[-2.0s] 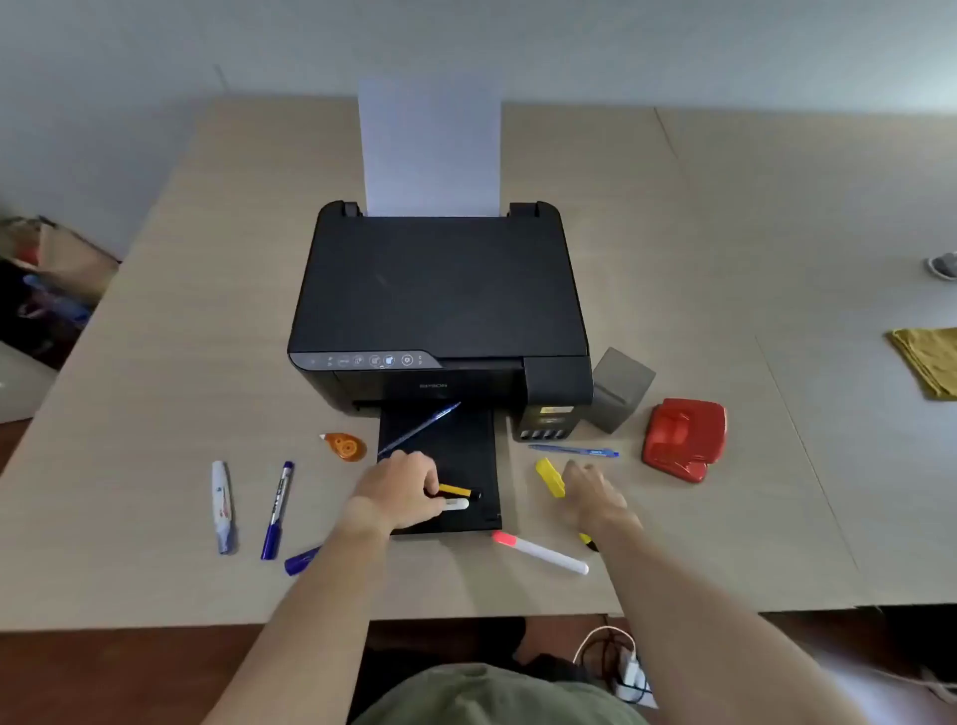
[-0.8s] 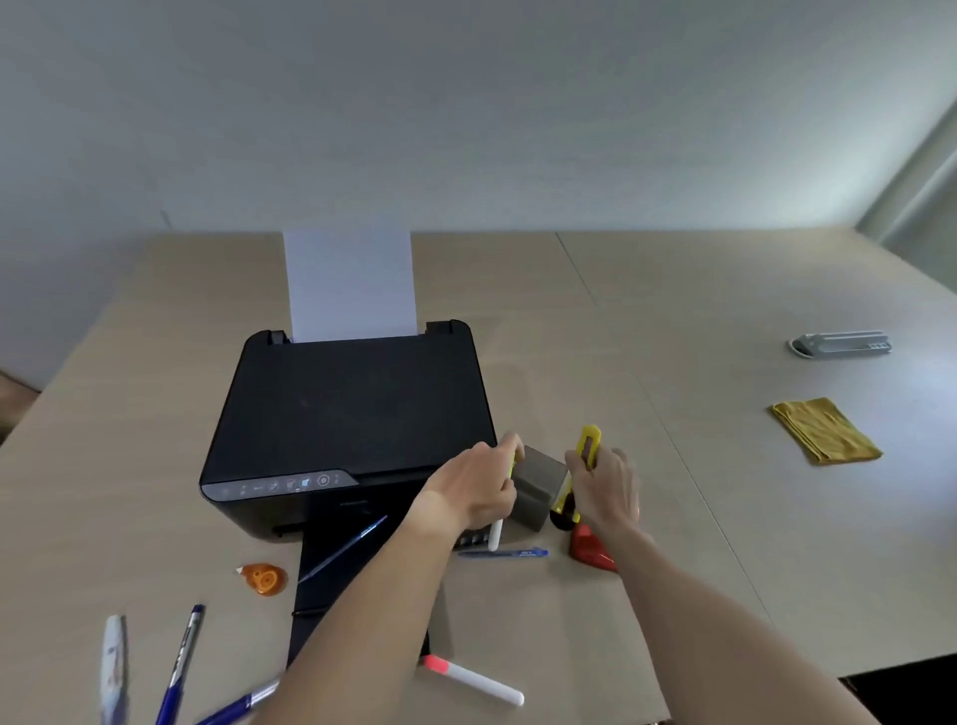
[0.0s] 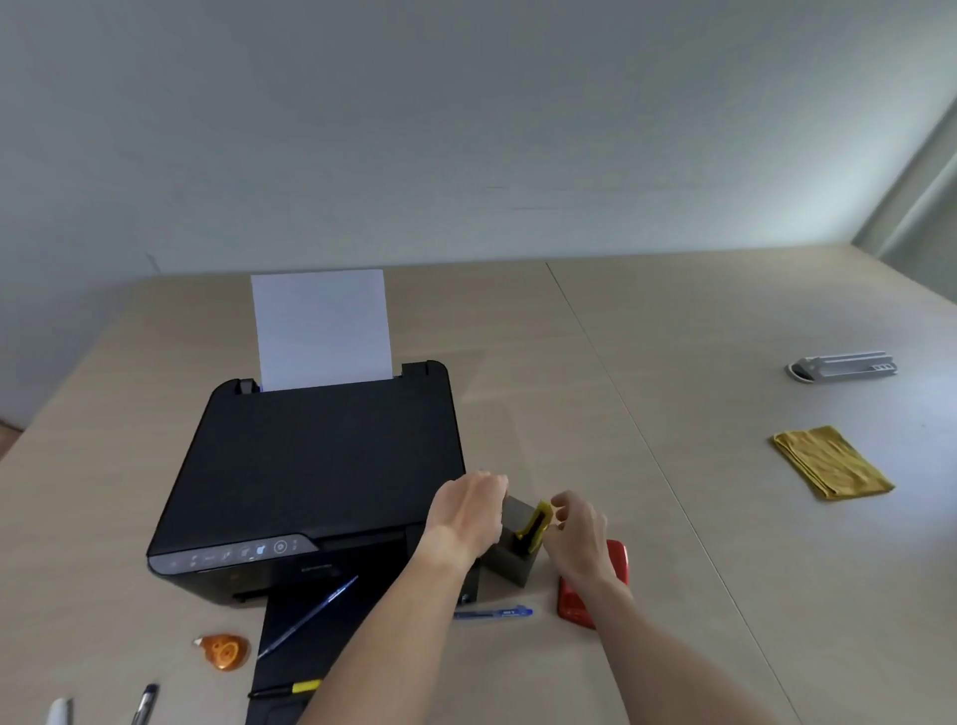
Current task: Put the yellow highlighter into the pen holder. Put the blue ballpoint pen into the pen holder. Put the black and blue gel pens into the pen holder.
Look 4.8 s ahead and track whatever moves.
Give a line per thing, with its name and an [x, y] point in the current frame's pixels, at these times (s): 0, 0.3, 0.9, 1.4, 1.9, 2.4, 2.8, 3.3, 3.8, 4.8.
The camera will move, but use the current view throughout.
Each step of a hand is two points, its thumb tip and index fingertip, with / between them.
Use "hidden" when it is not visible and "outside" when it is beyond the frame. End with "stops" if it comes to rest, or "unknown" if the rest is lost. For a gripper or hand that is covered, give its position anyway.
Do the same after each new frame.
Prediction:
white highlighter with red cap: outside outside outside outside [477, 642] [491, 533] [506, 536] [524, 540] [524, 540] hidden
blue ballpoint pen: [490, 613] [490, 613] [482, 627] [516, 678] [561, 541] [526, 545] stops
dark blue gel pen: [308, 617] [308, 617] [308, 617] [308, 617] [308, 617] [308, 617] [308, 617] [308, 617] [314, 611] [383, 675]
yellow and black pen: [301, 688] [301, 688] [301, 688] [301, 688] [301, 688] [301, 688] [301, 688] [301, 688] [301, 688] [472, 698]
left hand: [482, 498]/[494, 504] [508, 499]/[511, 496] outside outside [465, 616]/[469, 615] [489, 523]/[492, 523] [494, 528]/[502, 526] [416, 623]/[435, 627] [266, 652]/[268, 632] [363, 668]/[367, 673]
right hand: [556, 529]/[548, 512] [574, 553]/[561, 544] [526, 648]/[509, 626] [538, 701]/[541, 701] [592, 559]/[585, 551] [579, 566]/[557, 527] [612, 629]/[599, 603] [530, 650]/[521, 644] [364, 683]/[368, 650] [529, 700]/[520, 697]

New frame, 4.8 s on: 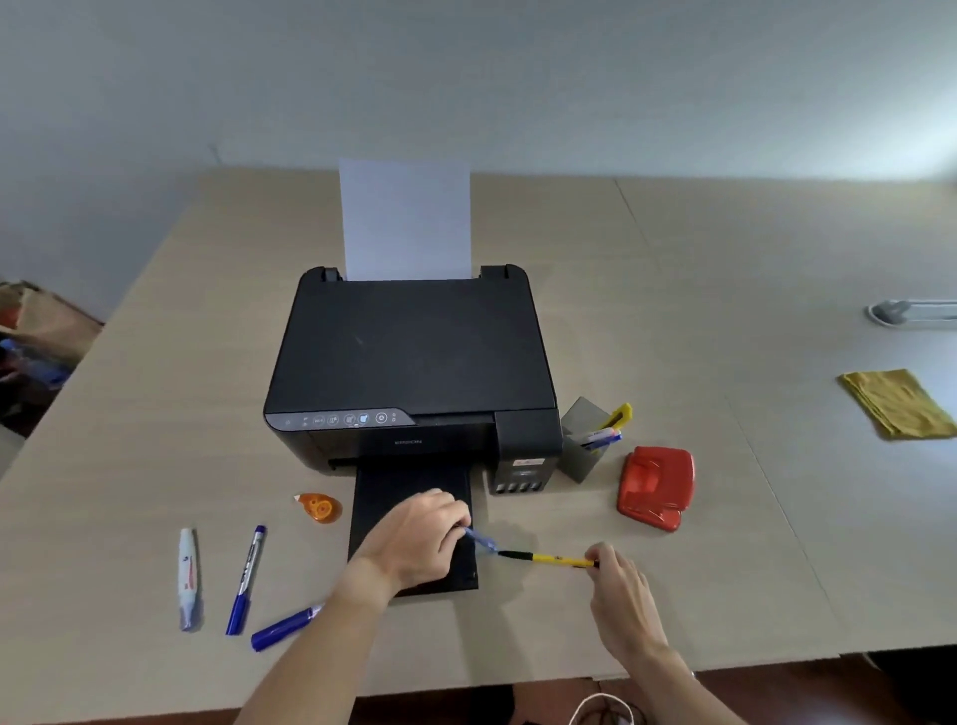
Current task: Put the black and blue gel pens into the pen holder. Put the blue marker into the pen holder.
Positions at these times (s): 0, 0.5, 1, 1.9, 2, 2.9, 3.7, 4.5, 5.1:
dark blue gel pen: [470, 534] [577, 433] [581, 424] [587, 412] stops
yellow and black pen: [550, 559] [623, 434] [600, 448] [600, 448] [600, 448] [600, 448] [600, 448] hidden hidden
slim white marker with blue cap: [247, 580] [247, 580] [247, 580] [247, 580] [247, 580] [254, 594] [427, 504] [569, 415] [585, 418]
thick blue marker: [299, 620] [299, 620] [299, 620] [299, 620] [299, 620] [323, 653] [604, 519] [623, 436] [627, 437]
left hand: [460, 522]/[461, 528] [576, 405]/[577, 412] [579, 375]/[586, 381] [271, 573]/[275, 575] [223, 605]/[230, 601] [238, 633]/[234, 636] [432, 468]/[427, 486] [584, 387]/[582, 394] [601, 412]/[598, 400]
right hand: [596, 569]/[588, 566] [664, 446]/[654, 434] [659, 497]/[647, 477] [411, 529]/[406, 533] [356, 544]/[355, 550] [346, 692]/[327, 680] [619, 555]/[606, 522] [627, 432]/[628, 409] [659, 493]/[650, 498]

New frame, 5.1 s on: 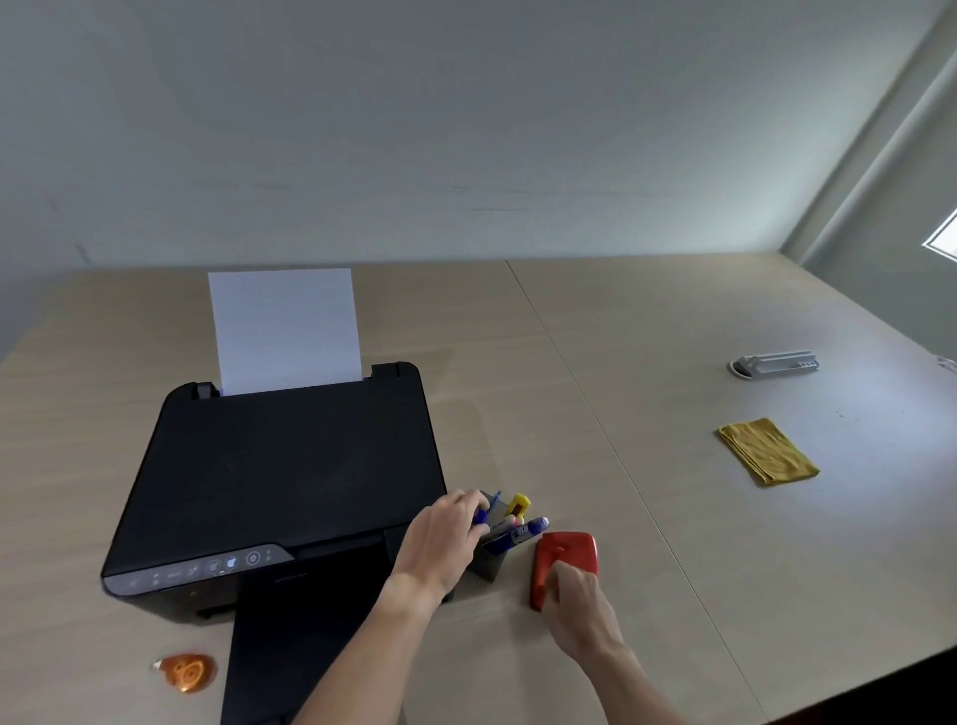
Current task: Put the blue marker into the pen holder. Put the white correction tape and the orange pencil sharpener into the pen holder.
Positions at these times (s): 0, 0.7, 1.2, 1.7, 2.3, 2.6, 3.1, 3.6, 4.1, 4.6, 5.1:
yellow utility knife: [516, 507] [516, 507] [516, 507] [516, 507] [516, 507] [516, 507] [516, 507] [516, 507] [517, 501] [522, 505] [498, 467]
slim white marker with blue cap: [481, 517] [500, 524] [500, 524] [500, 524] [500, 524] [500, 524] [500, 524] [500, 524] hidden hidden hidden
thick blue marker: [517, 535] [517, 535] [517, 535] [517, 535] [517, 535] [517, 535] [517, 535] [517, 535] [514, 525] [513, 533] [496, 507]
white correction pen: outside outside outside outside outside [252, 667] [438, 515] [479, 481] hidden hidden hidden
orange correction tape dispenser: [185, 671] [185, 671] [173, 671] [158, 702] [323, 664] [450, 623] [508, 542] [491, 530] hidden hidden hidden
gray pen holder: [490, 544] [490, 544] [490, 544] [490, 544] [490, 544] [490, 544] [490, 544] [490, 544] [493, 547] [501, 550] [489, 513]
left hand: [489, 516]/[487, 502] [265, 628]/[271, 627] outside outside outside [238, 626]/[224, 668] [440, 489]/[440, 511] [493, 474]/[487, 478] [498, 502]/[496, 477] [485, 526]/[511, 475] [473, 506]/[482, 453]
right hand: [559, 590]/[551, 597] [360, 630]/[360, 642] [166, 712]/[155, 684] outside/[128, 712] [322, 682]/[310, 654] [453, 628]/[449, 629] [506, 544]/[511, 535] [506, 559]/[515, 540] [575, 589]/[580, 569] [580, 608]/[582, 553] [574, 598]/[574, 541]

